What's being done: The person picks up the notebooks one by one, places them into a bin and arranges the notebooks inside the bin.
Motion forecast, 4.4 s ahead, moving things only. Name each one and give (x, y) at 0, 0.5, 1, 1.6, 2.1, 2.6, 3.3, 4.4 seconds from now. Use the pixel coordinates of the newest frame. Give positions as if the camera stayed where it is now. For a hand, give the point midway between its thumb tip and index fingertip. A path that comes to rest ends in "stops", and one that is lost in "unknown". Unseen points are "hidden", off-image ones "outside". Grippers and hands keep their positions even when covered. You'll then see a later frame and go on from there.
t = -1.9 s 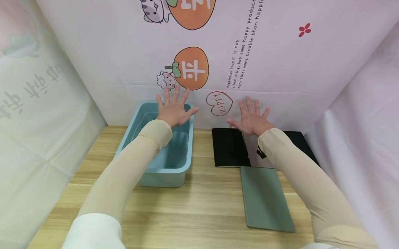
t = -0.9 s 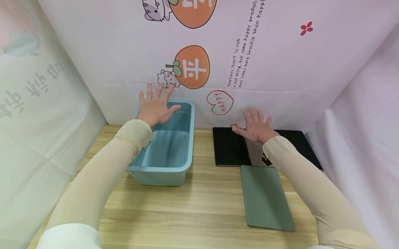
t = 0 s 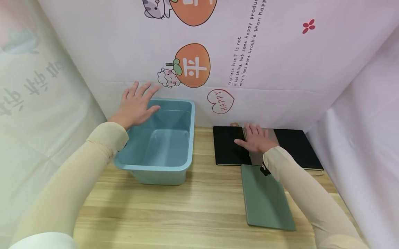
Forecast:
left hand: (163, 96) (152, 104) (144, 109) (138, 117) (135, 124) (135, 126) (134, 131) (135, 131)
right hand: (244, 132) (245, 142) (244, 148) (241, 148) stops

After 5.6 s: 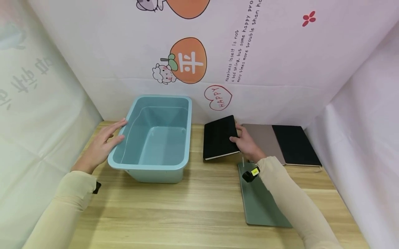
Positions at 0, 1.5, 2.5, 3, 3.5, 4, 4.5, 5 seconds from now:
black notebook: (221, 138) (225, 120) (210, 108) (193, 109) (180, 110) (173, 110) (167, 113) (161, 115)
right hand: (238, 130) (243, 117) (231, 104) (214, 104) (200, 105) (194, 106) (187, 110) (182, 112)

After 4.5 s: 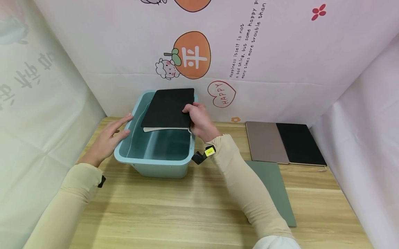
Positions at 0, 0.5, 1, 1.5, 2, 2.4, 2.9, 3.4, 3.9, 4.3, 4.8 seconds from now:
black notebook: (170, 109) (164, 111) (160, 113) (157, 112) (158, 116) (157, 118) (162, 128) (160, 131) (149, 132) stops
right hand: (189, 106) (185, 108) (185, 110) (185, 109) (186, 110) (185, 112) (176, 114) (180, 115) (172, 117) (163, 116) (152, 114)

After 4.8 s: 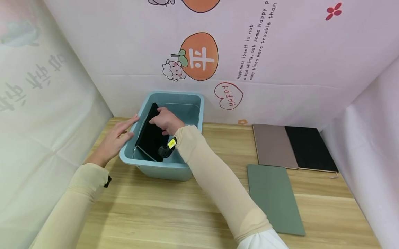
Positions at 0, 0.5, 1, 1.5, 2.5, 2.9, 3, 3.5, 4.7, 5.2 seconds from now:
black notebook: (152, 133) (152, 133) (154, 134) (155, 134) (155, 134) (160, 133) (162, 133) (163, 133) (173, 143) (173, 143)
right hand: (158, 115) (155, 118) (150, 121) (147, 123) (148, 124) (156, 121) (160, 120) (172, 115) (169, 111) (172, 103)

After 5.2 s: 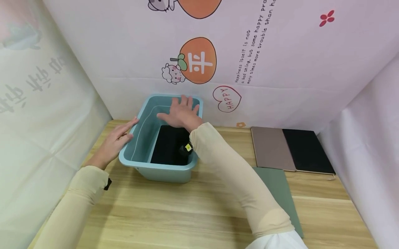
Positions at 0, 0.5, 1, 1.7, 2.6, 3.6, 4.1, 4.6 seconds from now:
right hand: (171, 105) (181, 102) unknown

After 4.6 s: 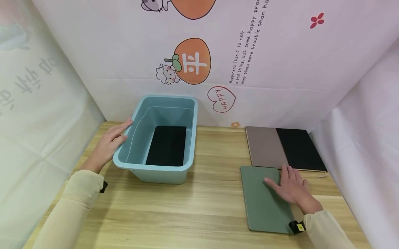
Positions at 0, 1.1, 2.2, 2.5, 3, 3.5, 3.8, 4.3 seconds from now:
green notebook: (267, 199) (267, 199) (268, 198) (267, 196) (267, 195) (265, 190) (263, 181) (262, 167)
right hand: (278, 171) (278, 181) (282, 178) (280, 175) (281, 173) (281, 167) (281, 160) (283, 148)

